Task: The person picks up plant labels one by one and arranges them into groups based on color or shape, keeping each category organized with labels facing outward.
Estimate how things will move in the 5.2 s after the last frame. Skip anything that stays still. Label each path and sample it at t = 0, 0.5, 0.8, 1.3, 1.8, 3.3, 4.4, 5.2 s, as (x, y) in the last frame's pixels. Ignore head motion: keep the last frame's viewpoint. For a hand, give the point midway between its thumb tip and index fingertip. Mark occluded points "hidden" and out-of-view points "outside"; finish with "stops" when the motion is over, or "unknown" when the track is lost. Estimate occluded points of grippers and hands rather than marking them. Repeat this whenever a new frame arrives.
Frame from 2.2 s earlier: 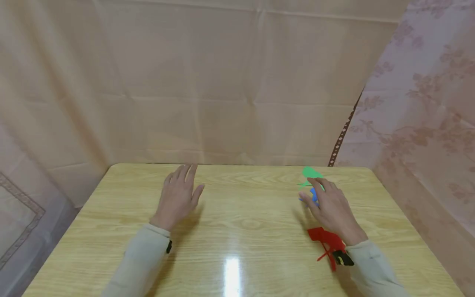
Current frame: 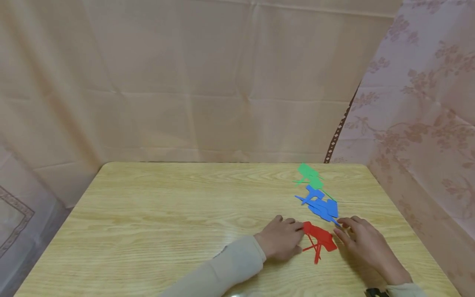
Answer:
red T-shaped plant label: (310, 230) (290, 220) (273, 214) (236, 196) (204, 181) (190, 168) stops
left hand: (304, 242) (285, 229) (270, 225) (242, 209) (205, 191) (193, 174) (188, 172) unknown
right hand: (335, 226) (334, 227) (334, 227) (330, 227) (320, 230) (304, 226) (317, 233) (325, 229)

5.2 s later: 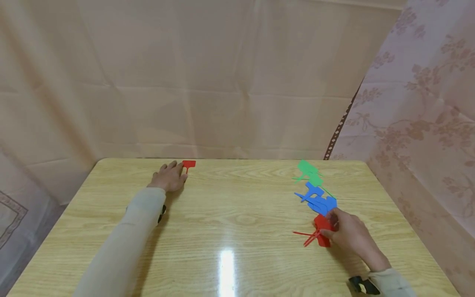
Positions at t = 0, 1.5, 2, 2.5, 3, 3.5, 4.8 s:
red T-shaped plant label: (321, 224) (312, 222) stops
right hand: (325, 227) (316, 225) (317, 226) (317, 224) (313, 227) stops

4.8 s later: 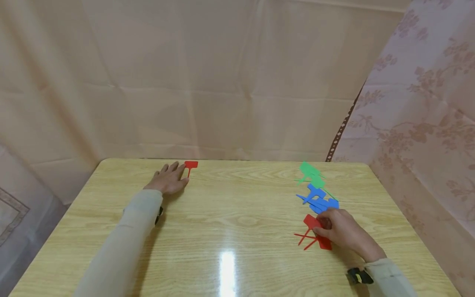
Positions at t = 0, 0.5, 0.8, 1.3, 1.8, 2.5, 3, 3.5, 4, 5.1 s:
red T-shaped plant label: (311, 224) (301, 221) (281, 212) (240, 193) (221, 179) (215, 175) (213, 173) (206, 169) stops
right hand: (315, 227) (305, 224) (285, 212) (244, 192) (226, 179) (215, 186) (214, 179) (207, 174) stops

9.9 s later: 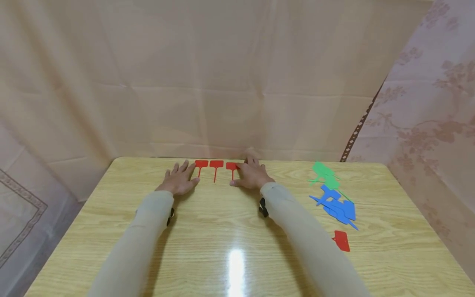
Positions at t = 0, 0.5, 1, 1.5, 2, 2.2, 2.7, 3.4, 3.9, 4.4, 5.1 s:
red T-shaped plant label: (341, 241) (341, 241) (341, 241) (341, 241) (341, 241) (341, 241) (340, 239) (302, 231) (301, 231) (275, 203) (248, 173)
right hand: (233, 173) (232, 171) (233, 170) (255, 184) (304, 209) (323, 226) (334, 239) (302, 222) (301, 237) (275, 209) (249, 178)

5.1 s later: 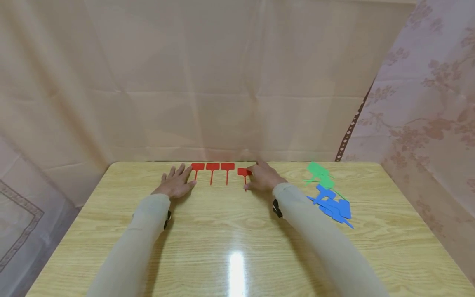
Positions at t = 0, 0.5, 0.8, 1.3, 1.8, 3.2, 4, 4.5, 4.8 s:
right hand: (245, 179) (243, 172) (243, 172) (249, 181) (266, 202) (320, 219) (336, 210) (342, 209) (341, 206)

